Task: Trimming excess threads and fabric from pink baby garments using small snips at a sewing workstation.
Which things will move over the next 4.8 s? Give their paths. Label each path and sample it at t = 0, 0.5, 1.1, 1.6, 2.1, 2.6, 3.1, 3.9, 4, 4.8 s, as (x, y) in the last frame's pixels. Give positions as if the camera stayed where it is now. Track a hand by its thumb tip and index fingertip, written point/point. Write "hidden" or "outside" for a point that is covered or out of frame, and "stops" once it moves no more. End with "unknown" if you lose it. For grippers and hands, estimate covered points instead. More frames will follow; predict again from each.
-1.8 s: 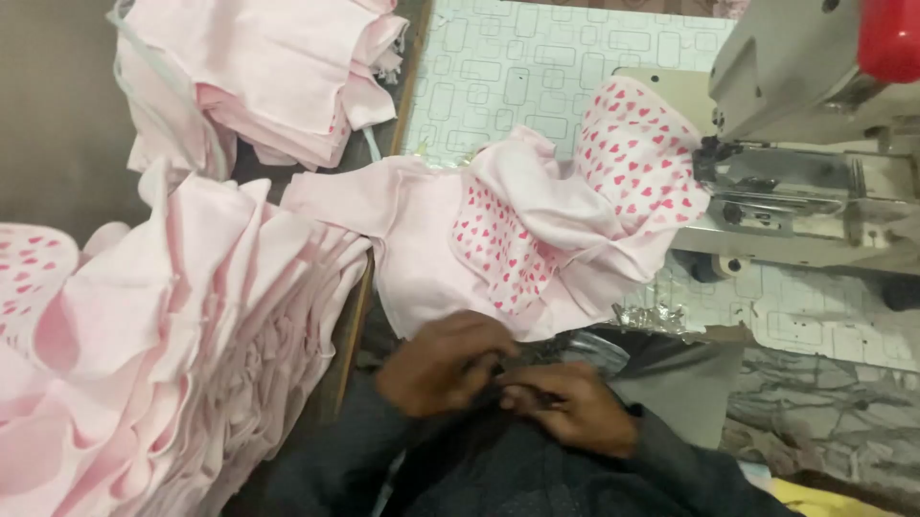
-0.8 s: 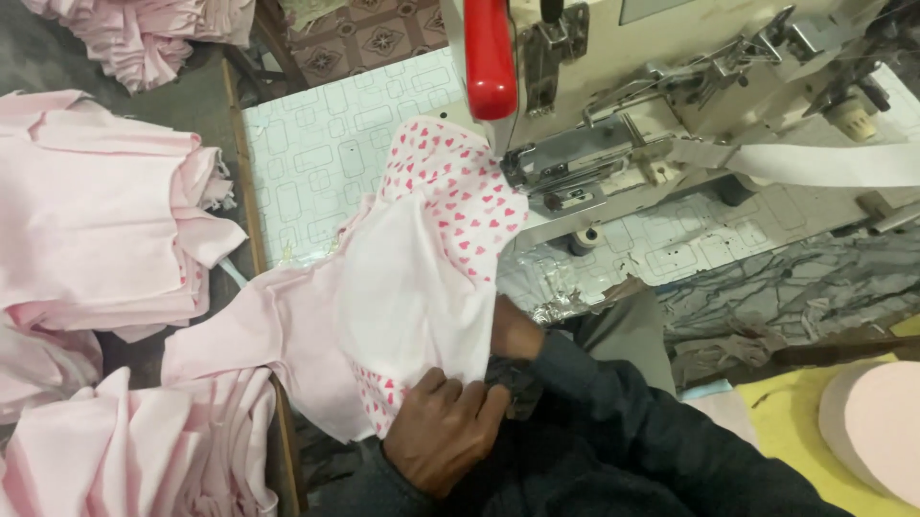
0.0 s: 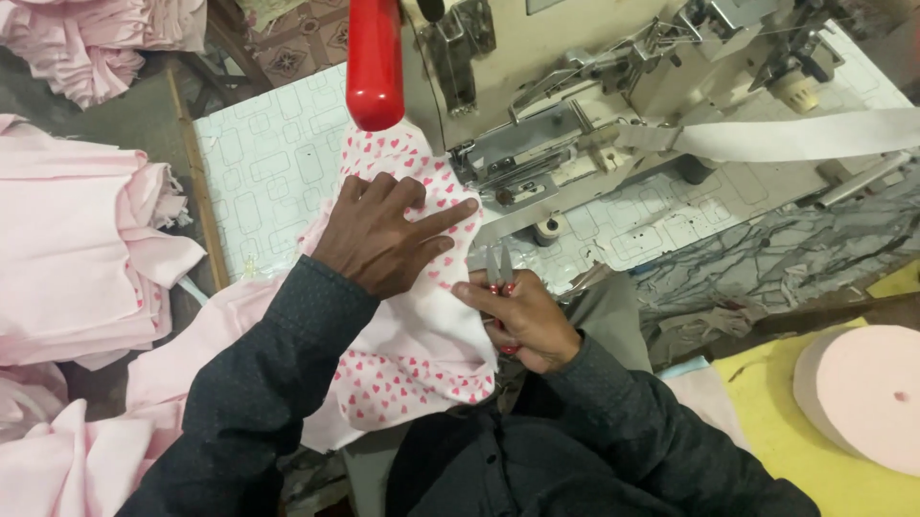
red-handled thread snips: (500, 281) (545, 240) (552, 235) (568, 256) (536, 260) (577, 246) (539, 234) (534, 251) (533, 236) (512, 277)
pink garment piece with heart-print panels: (417, 294) (448, 285) (443, 269) (425, 255) (429, 267) (427, 256) (399, 208) (406, 195) (397, 188) (381, 172)
pink sleeved baby shirt: (230, 337) (230, 337) (230, 337) (230, 337) (230, 337) (230, 337) (230, 337) (230, 337) (230, 337) (353, 332)
left hand: (449, 239)/(464, 207) (470, 266)/(472, 201) (410, 222)/(413, 191) (369, 220)/(288, 202) (417, 277)/(456, 236) (447, 285)/(418, 258) (352, 184)/(297, 181) (457, 281)/(469, 199) (457, 274)/(456, 197) (390, 198)/(378, 189)
right hand: (458, 289)/(454, 294) (503, 256)/(504, 261) (509, 265)/(514, 247) (516, 250)/(529, 239) (490, 270)/(492, 255) (520, 266)/(524, 256) (479, 233)/(494, 230) (488, 253)/(489, 255) (487, 236)/(489, 237) (466, 273)/(465, 279)

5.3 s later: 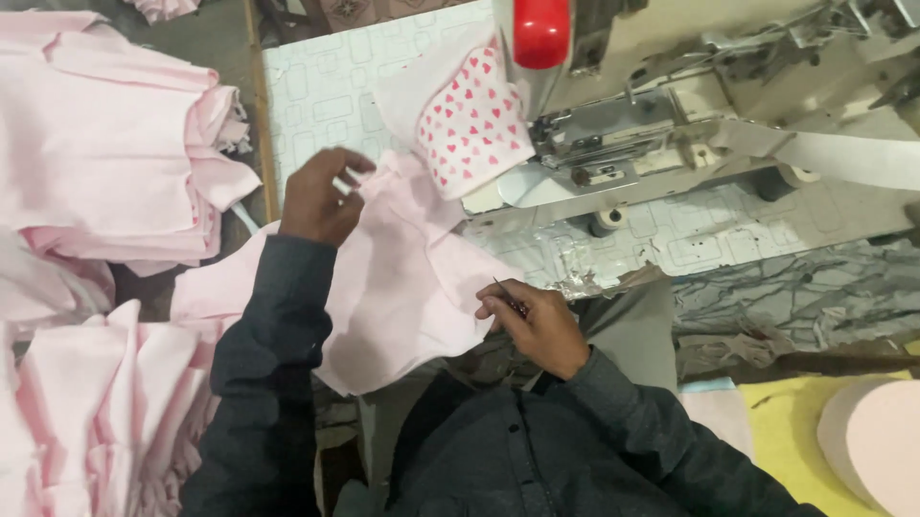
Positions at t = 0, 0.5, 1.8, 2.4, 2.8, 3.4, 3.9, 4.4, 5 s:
red-handled thread snips: (512, 300) (460, 358) hidden hidden (442, 326) (447, 276) (605, 236) (611, 222) (605, 222)
pink sleeved baby shirt: (381, 280) (328, 291) hidden (296, 296) (342, 245) stops
pink garment piece with heart-print panels: hidden hidden hidden (356, 254) (355, 253) (359, 290) (495, 237) (503, 241) (493, 235)
left hand: (351, 192)/(368, 166) (316, 371)/(303, 368) (129, 364)/(159, 336) (332, 289)/(288, 249) (323, 276)/(326, 271) (304, 182)/(296, 182) (508, 130)/(501, 113) (536, 184)/(534, 160) (510, 147)/(518, 140)
right hand: (489, 300)/(480, 297) (444, 357)/(431, 353) (366, 397)/(349, 337) (454, 294)/(460, 254) (417, 330)/(411, 311) (416, 290)/(411, 275) (565, 225)/(562, 230) (574, 212)/(569, 221) (562, 213)/(562, 216)

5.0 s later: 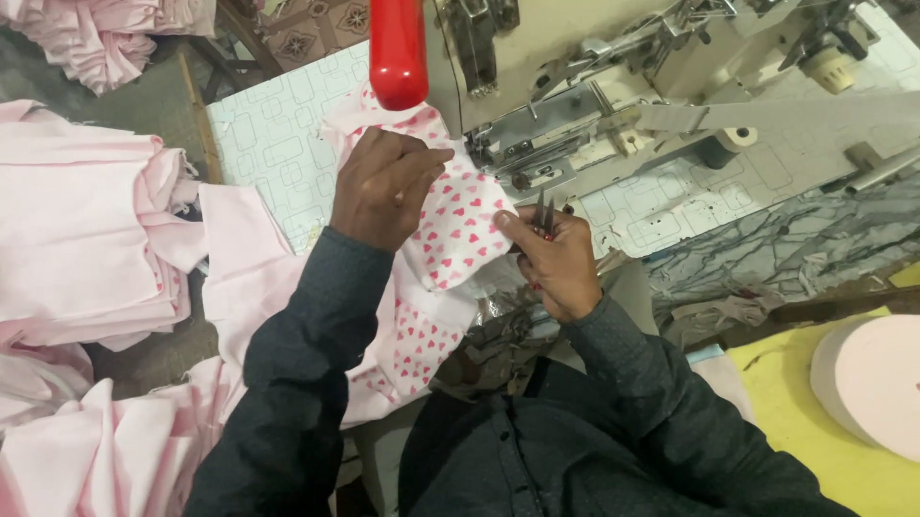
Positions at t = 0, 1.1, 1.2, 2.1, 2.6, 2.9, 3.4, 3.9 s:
red-handled thread snips: (543, 220) (466, 309) (465, 306) (541, 244) (546, 235) (552, 236) (551, 250) (561, 240)
pink garment piece with heart-print panels: (438, 251) (438, 234) (437, 232) (432, 245) (436, 235) (438, 235) (441, 251) (445, 253)
left hand: (437, 164)/(443, 156) (477, 219)/(501, 181) (477, 218)/(505, 177) (404, 317)/(441, 296) (435, 300)/(439, 286) (401, 290)/(420, 281) (370, 348)/(389, 342) (372, 357)/(398, 347)
right hand: (500, 218)/(504, 220) (421, 265)/(435, 270) (419, 264)/(434, 271) (492, 227)/(493, 228) (492, 241)/(498, 229) (499, 242)/(508, 227) (504, 265)/(505, 234) (514, 256)/(509, 226)

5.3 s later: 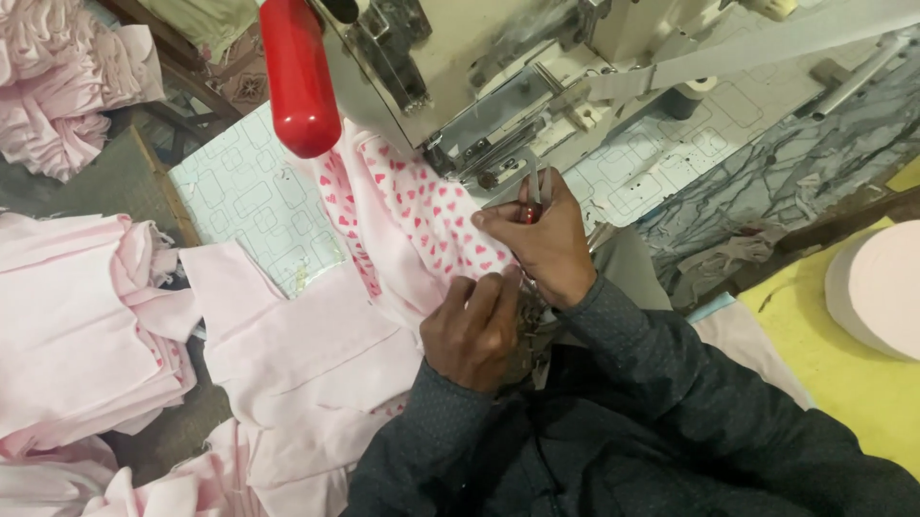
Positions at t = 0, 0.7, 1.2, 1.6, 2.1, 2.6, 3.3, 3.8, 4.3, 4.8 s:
red-handled thread snips: (535, 201) (485, 191) (488, 219) (410, 351) (409, 376) (409, 399) (376, 442) (375, 444) (364, 408) (381, 404)
pink garment piece with heart-print panels: hidden (313, 131) (309, 112) (235, 112) (255, 391) (252, 379) (243, 383) (239, 390) (244, 394) (245, 387)
pink garment piece with heart-print panels: (410, 223) (395, 224) (375, 224) (365, 230) (376, 239) (381, 248) stops
left hand: (508, 277)/(514, 267) (307, 131)/(295, 143) (268, 123)/(240, 84) (200, 134)/(196, 146) (313, 440)/(314, 500) (335, 413)/(329, 410) (334, 429)/(332, 431) (330, 433)/(327, 438) (325, 447)/(322, 433) (334, 436)/(331, 423)
right hand: (482, 217)/(521, 199) (449, 191)/(481, 177) (453, 215)/(467, 200) (425, 353)/(368, 307) (397, 347)/(382, 328) (381, 396)/(371, 393) (351, 420)/(355, 431) (349, 424)/(356, 431) (366, 426)/(355, 402) (369, 430)/(356, 403)

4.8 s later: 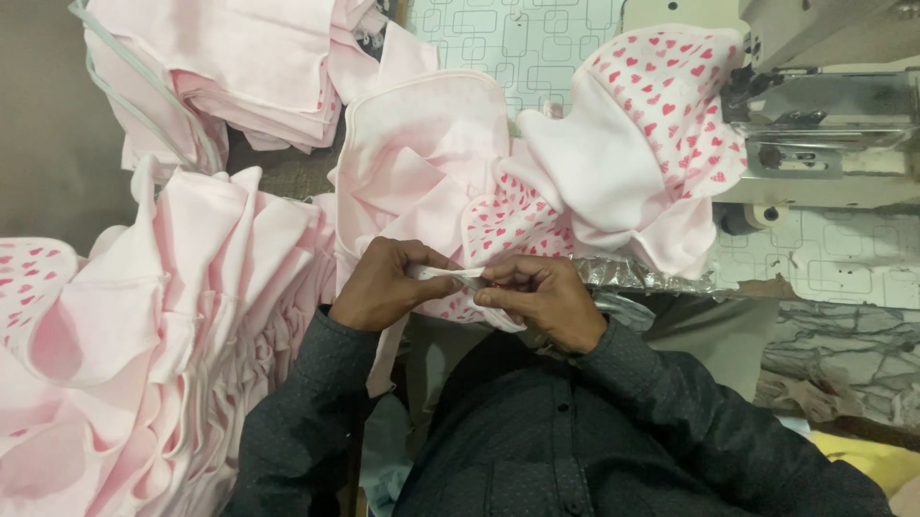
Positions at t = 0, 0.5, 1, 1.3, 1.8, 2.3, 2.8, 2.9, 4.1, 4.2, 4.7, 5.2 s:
red-handled thread snips: (503, 287) (496, 290) (453, 244) (430, 221) (388, 176) (462, 233) (657, 311) (708, 303) (710, 270) (710, 268) (683, 270) (853, 238)
pink garment piece with heart-print panels: (421, 187) (421, 189) (412, 222) (403, 226) (412, 226) (420, 232) (435, 234) (428, 228) (538, 188) stops
pink garment piece with heart-print panels: (618, 158) (618, 158) (618, 158) (618, 158) (618, 158) (618, 158) (618, 158) (618, 158) (607, 183) (619, 193) (631, 202) (680, 195)
left hand: (458, 283)/(457, 270) (463, 290)/(462, 275) (421, 361)/(402, 335) (434, 282)/(445, 294) (365, 245)/(325, 243) (371, 286)/(385, 266) (374, 223)/(398, 248) (353, 230)/(369, 230) (588, 322)/(597, 319) (587, 348)/(614, 315) (718, 172)/(757, 154) (726, 217)/(737, 169)
right hand: (481, 300)/(481, 270) (482, 301)/(481, 280) (495, 184)/(501, 153) (370, 194)/(378, 173) (387, 192)/(381, 175) (434, 237)/(427, 225) (621, 294)/(599, 286) (667, 280)/(646, 273) (668, 255)/(654, 249) (680, 252)/(665, 245) (638, 260)/(629, 250) (783, 232)/(770, 234)

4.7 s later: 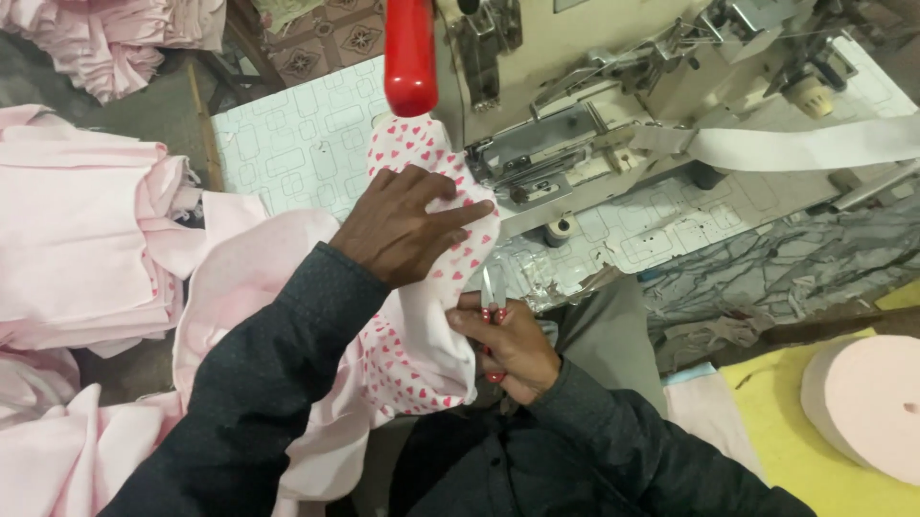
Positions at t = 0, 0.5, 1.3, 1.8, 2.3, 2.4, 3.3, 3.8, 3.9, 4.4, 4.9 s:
red-handled thread snips: (492, 309) (578, 238) (567, 256) (559, 241) (566, 235) (576, 255) (581, 233) (547, 249) (528, 259) (531, 258) (552, 224)
pink garment piece with heart-print panels: (428, 273) (457, 254) (435, 249) (456, 242) (454, 245) (459, 250) (410, 213) (417, 223) (423, 210) (423, 201) (431, 201)
left hand: (462, 231)/(483, 207) (487, 260)/(478, 222) (358, 180)/(340, 198) (456, 276)/(479, 266) (464, 277)/(490, 256) (462, 265)/(506, 246) (422, 212)/(393, 188) (324, 208)/(300, 172) (432, 235)/(444, 199) (476, 260)/(488, 195) (429, 212)/(414, 179)
right hand: (450, 319)/(448, 311) (532, 254)/(530, 257) (519, 248)/(544, 255) (514, 249)/(524, 250) (511, 263)/(523, 241) (540, 269)/(528, 257) (526, 240)/(545, 229) (503, 240)/(514, 245) (480, 263)/(501, 277) (484, 251)/(487, 257) (503, 227)/(506, 230)

